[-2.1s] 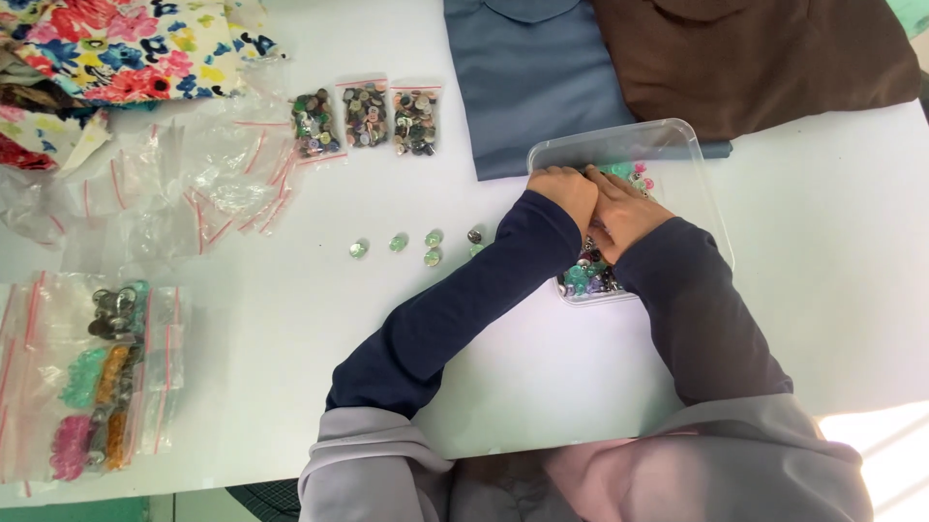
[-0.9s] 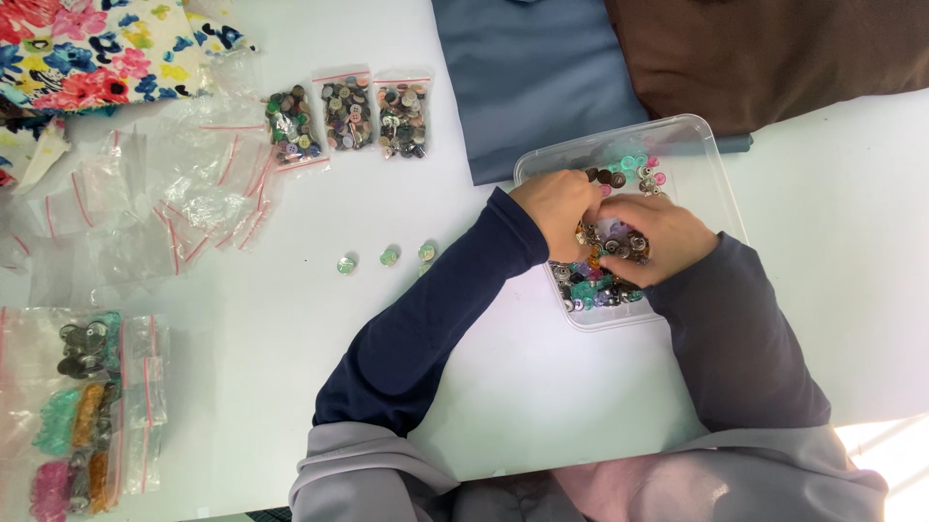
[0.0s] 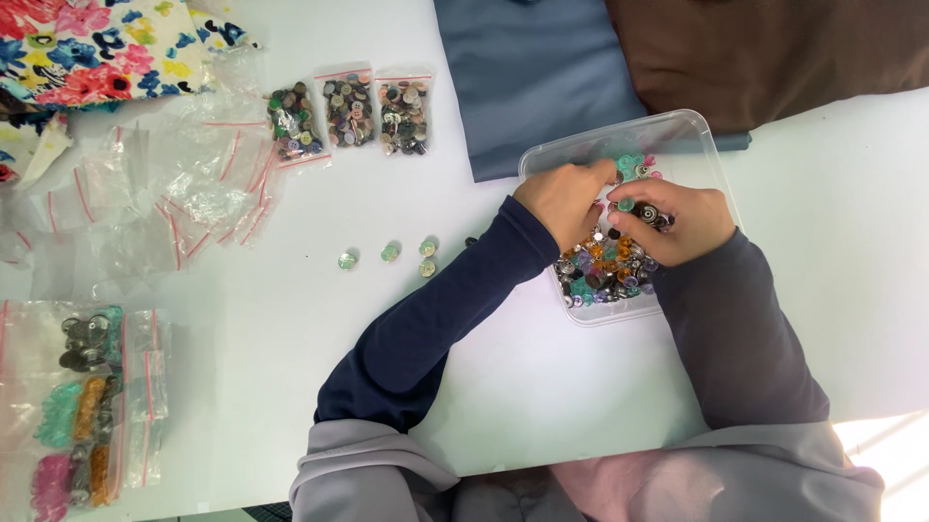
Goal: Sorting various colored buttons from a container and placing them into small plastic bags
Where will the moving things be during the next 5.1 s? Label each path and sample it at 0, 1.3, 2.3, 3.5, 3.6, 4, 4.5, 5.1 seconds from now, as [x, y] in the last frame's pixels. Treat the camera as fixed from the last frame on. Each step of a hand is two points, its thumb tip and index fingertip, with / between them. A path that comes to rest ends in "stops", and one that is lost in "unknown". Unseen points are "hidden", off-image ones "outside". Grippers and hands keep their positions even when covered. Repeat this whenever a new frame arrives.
left hand: [599, 212]/[604, 183] [359, 295]/[352, 297] [347, 295]/[345, 289] [431, 328]/[434, 311] [515, 319]/[523, 302] [599, 284]/[590, 222] [581, 244]/[586, 238] [595, 263]/[620, 200]
right hand: [609, 210]/[610, 194] [496, 287]/[497, 286] [380, 298]/[381, 297] [583, 257]/[576, 249] [616, 240]/[617, 207] [597, 291]/[595, 197] [608, 257]/[608, 230] [636, 216]/[627, 183]

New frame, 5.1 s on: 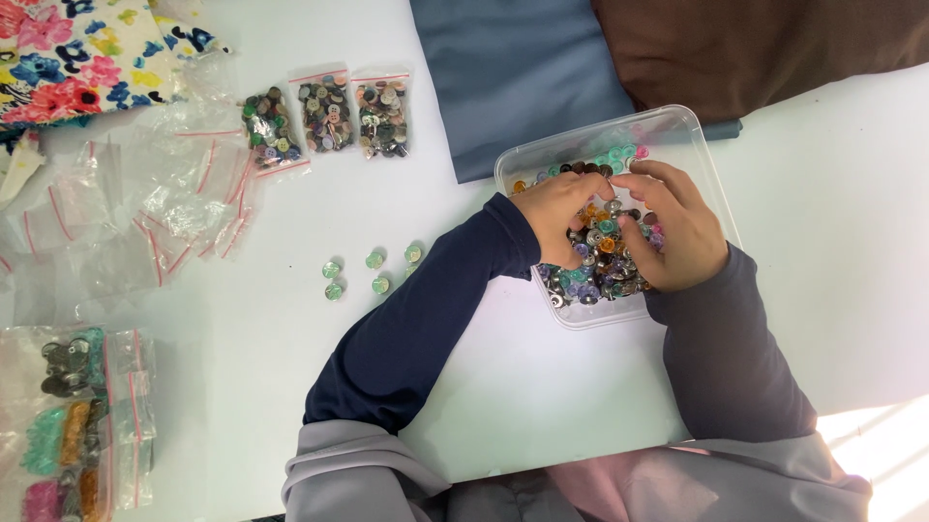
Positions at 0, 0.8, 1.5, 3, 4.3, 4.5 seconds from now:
pale green shiny button: hidden hidden [587, 205] hidden [239, 315] [239, 315]
left hand: [584, 264]/[609, 197] [572, 227]/[566, 239] [595, 208]/[602, 208] [289, 309]/[281, 301] [220, 293]/[215, 278] [226, 330]/[224, 326]
right hand: [625, 215]/[614, 181] [613, 224]/[614, 212] [637, 199]/[626, 192] [264, 306]/[259, 305] [268, 323]/[257, 314] [260, 346]/[248, 326]

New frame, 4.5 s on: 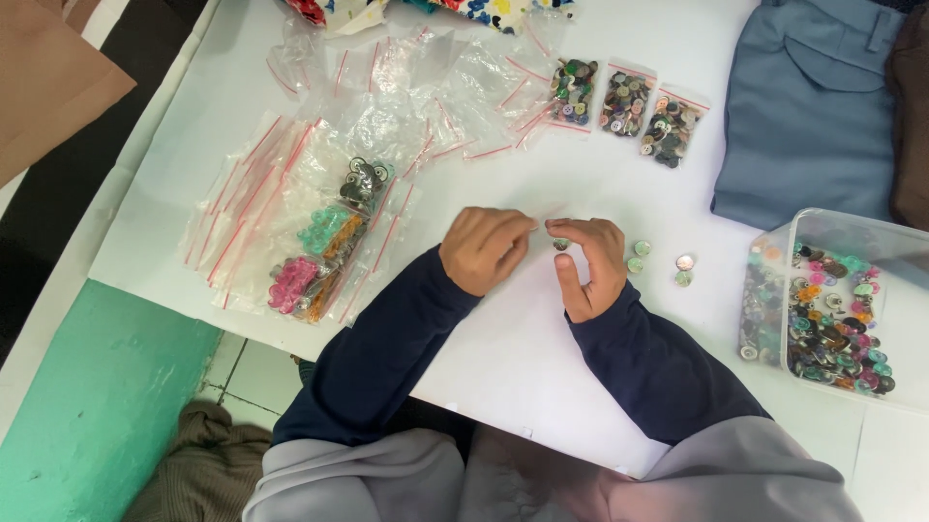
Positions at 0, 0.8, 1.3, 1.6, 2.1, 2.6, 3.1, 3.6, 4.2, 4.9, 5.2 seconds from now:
small clear zip bag: [531, 232] [533, 261] [533, 278] [536, 272] [526, 274] [520, 271] [469, 205] [481, 214] [519, 265] [499, 227] [505, 242]
pale green shiny button: [531, 221] [531, 221] [531, 221] [531, 221] [531, 221] [531, 221] [531, 221] [536, 234] [546, 255] hidden hidden
left hand: [523, 227]/[538, 222] [531, 236]/[527, 221] [523, 239]/[540, 251] [529, 247]/[539, 258] [532, 251]/[564, 240] [537, 254]/[565, 241] [447, 166]/[493, 159] [462, 180]/[511, 175] [524, 257]/[558, 241] [483, 188]/[532, 196] [501, 205]/[548, 215]
right hand: [562, 253]/[548, 232] [555, 255]/[553, 233] [566, 250]/[568, 244] [566, 248]/[566, 244] [563, 252]/[563, 254] [560, 278]/[548, 260] [525, 261]/[512, 231] [526, 258]/[524, 259] [559, 250]/[555, 246] [561, 248]/[553, 247] [586, 226]/[579, 225]

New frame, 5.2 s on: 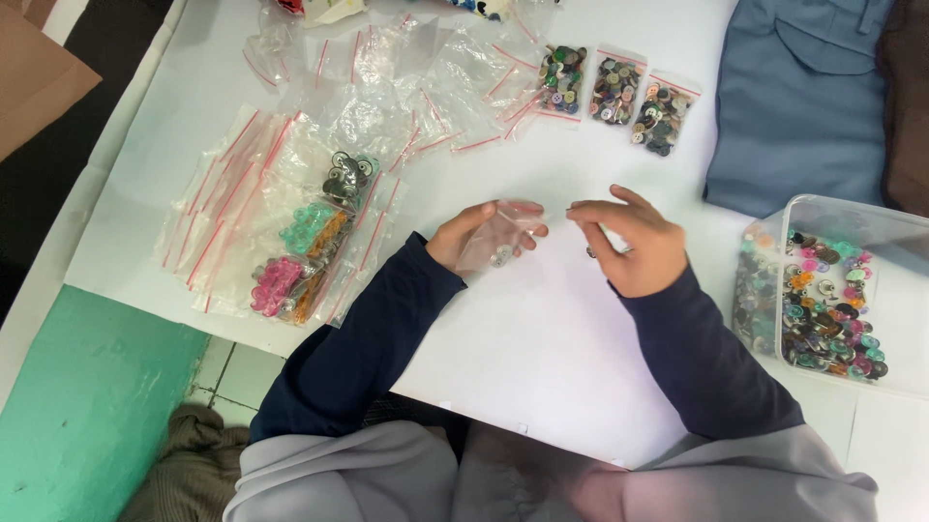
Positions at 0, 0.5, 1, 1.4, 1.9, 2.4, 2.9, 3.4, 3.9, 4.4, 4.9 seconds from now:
small clear zip bag: [496, 238] [515, 258] [498, 213] [554, 220] [602, 254] [580, 213] [599, 244] [588, 229] [589, 230] [587, 252] [598, 249]
shiny silver-green button: [678, 253] [678, 253] [678, 253] [678, 253] [678, 253] hidden hidden hidden hidden [634, 236] hidden
pale green shiny button: [679, 268] [679, 268] hidden hidden hidden hidden [673, 223] hidden hidden hidden hidden
left hand: [492, 199]/[540, 208] [512, 239]/[549, 234] [478, 169]/[527, 179] [548, 180]/[589, 194] [604, 221]/[646, 242] [562, 165]/[611, 183] [612, 229]/[637, 219] [585, 187]/[627, 202] [587, 188]/[627, 200] [603, 231]/[631, 224] [597, 223]/[631, 229]
right hand: [579, 220]/[572, 218] [555, 246]/[548, 239] [590, 258]/[583, 235] [628, 234]/[623, 216] [659, 243]/[657, 228] [626, 256]/[621, 241] [675, 229]/[673, 217] [676, 254]/[685, 214] [656, 247]/[656, 232] [644, 232]/[637, 227] [646, 218]/[647, 208]

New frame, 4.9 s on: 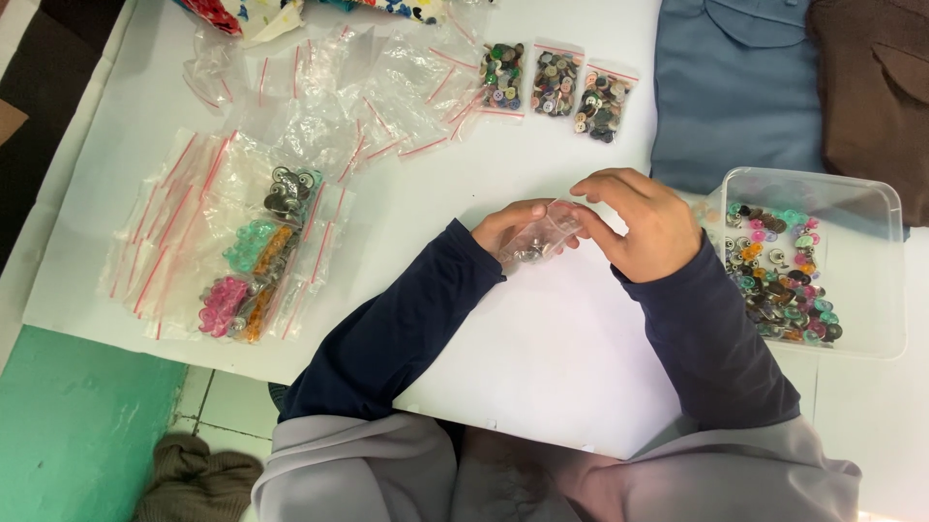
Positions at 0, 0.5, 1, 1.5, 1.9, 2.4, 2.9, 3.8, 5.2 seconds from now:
small clear zip bag: [540, 236] [524, 206] [559, 182] [568, 179] [560, 197] [573, 190] [567, 195] [569, 193] [542, 226]
left hand: [537, 212]/[574, 215] [496, 159]/[537, 147] [551, 219]/[549, 199] [552, 206]/[546, 183] [544, 206]/[545, 190] [541, 191]/[543, 196] [549, 205]/[544, 204] [553, 210]/[549, 206] [531, 181]/[527, 203]
right hand: [578, 202]/[577, 192] [526, 210]/[531, 199] [553, 196]/[555, 181] [560, 189]/[561, 183] [552, 201]/[555, 187] [563, 191]/[562, 180] [556, 196]/[561, 188] [566, 188]/[568, 180] [567, 191]/[559, 204]

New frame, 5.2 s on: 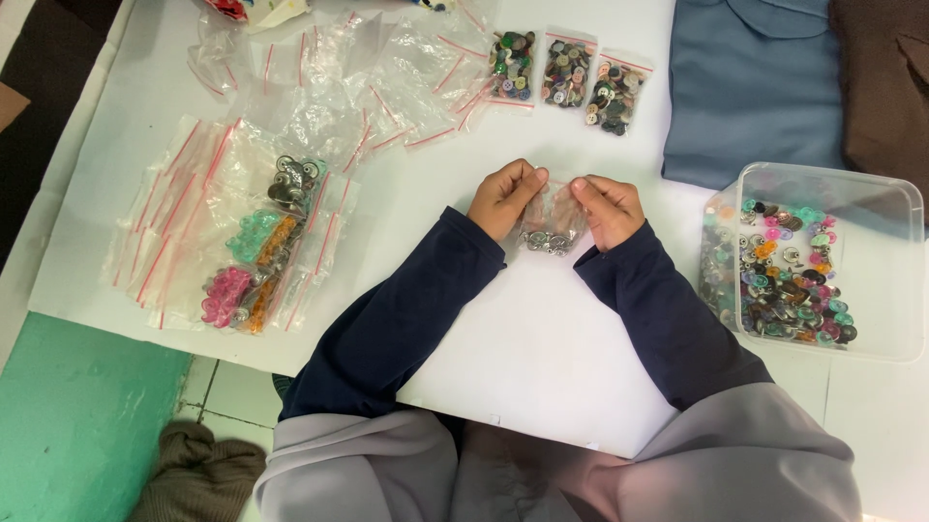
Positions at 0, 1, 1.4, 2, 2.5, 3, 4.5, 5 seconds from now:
small clear zip bag: [552, 219] [553, 215] [495, 269] [280, 211] [267, 187] [262, 191] [279, 171] [279, 171]
left hand: [541, 172]/[537, 195] [539, 175]/[530, 200] [465, 240]/[466, 264] [168, 331]/[115, 311] [247, 281]/[228, 269] [250, 290]/[219, 272] [444, 294]/[436, 270] [585, 298]/[593, 260]
right hand: [578, 183]/[569, 197] [579, 172]/[561, 177] [506, 245]/[493, 255] [254, 225]/[239, 152] [237, 176]/[230, 166] [261, 203]/[225, 198] [442, 261]/[434, 244] [588, 302]/[585, 285]

